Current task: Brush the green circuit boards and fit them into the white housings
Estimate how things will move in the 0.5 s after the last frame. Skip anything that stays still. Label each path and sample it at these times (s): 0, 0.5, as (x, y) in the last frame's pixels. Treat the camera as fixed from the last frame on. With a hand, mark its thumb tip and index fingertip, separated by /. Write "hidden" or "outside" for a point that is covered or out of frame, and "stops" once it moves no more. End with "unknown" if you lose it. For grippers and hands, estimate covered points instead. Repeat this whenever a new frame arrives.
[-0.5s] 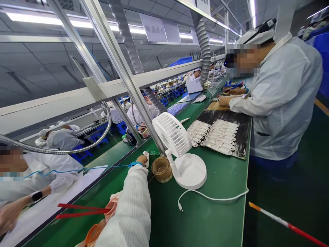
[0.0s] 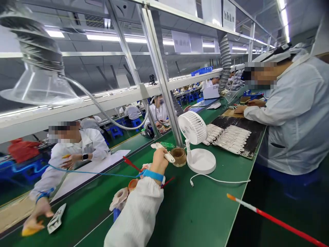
white plastic housing: (163, 153) outside
green circuit board: (168, 145) (153, 237)
left hand: (167, 144)/(167, 145) (133, 230)/(137, 225)

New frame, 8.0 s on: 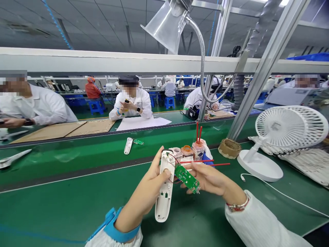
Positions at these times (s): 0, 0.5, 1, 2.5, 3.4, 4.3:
white plastic housing: (165, 186) (168, 181) (166, 166) (170, 182) (174, 177) (178, 183)
green circuit board: (187, 178) (190, 184) (181, 175) (172, 170) (177, 170) (180, 174)
left hand: (171, 168)/(162, 148) (165, 173)/(177, 157) (164, 172)/(175, 160) (167, 171)/(177, 160) (174, 167)/(170, 148) (176, 167)/(174, 150)
right hand: (191, 163)/(184, 170) (190, 182)/(182, 182) (175, 168)/(173, 165) (171, 173)/(174, 155) (177, 177)/(176, 156) (180, 179)/(177, 157)

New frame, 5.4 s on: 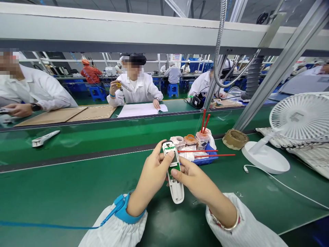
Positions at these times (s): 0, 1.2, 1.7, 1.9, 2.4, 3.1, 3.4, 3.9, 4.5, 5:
white plastic housing: hidden hidden hidden hidden hidden (158, 164) hidden (148, 136) (157, 119) (144, 124)
green circuit board: (172, 163) (160, 156) (159, 158) (157, 156) (162, 160) (165, 159) (162, 155) (149, 132) (147, 127) (146, 123)
left hand: (174, 150)/(168, 140) (170, 148)/(162, 135) (171, 150)/(161, 135) (173, 151)/(166, 137) (176, 154)/(168, 140) (176, 153)/(172, 142) (170, 147)/(166, 139) (149, 131)/(143, 127) (159, 124)/(158, 122) (158, 133)/(157, 134)
right hand: (171, 170)/(165, 157) (173, 164)/(174, 166) (169, 166)/(169, 157) (166, 162)/(163, 160) (169, 163)/(165, 158) (170, 161)/(165, 157) (172, 159)/(166, 155) (202, 155)/(195, 152) (201, 158)/(196, 155) (199, 153)/(199, 148)

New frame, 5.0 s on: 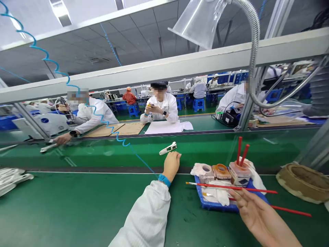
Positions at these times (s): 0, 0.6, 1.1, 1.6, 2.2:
red-handled brush: (230, 187) (281, 204) (209, 156) (234, 185) (256, 223)
left hand: (181, 155)/(180, 155) (171, 172)/(176, 174) stops
right hand: (237, 194)/(237, 187) (269, 198)/(250, 194) (204, 155)/(208, 159) (229, 183)/(230, 194) (241, 208)/(238, 219)

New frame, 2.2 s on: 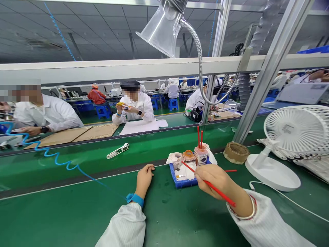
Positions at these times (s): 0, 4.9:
red-handled brush: (206, 181) outside
left hand: (150, 168)/(154, 166) (210, 215)/(213, 194)

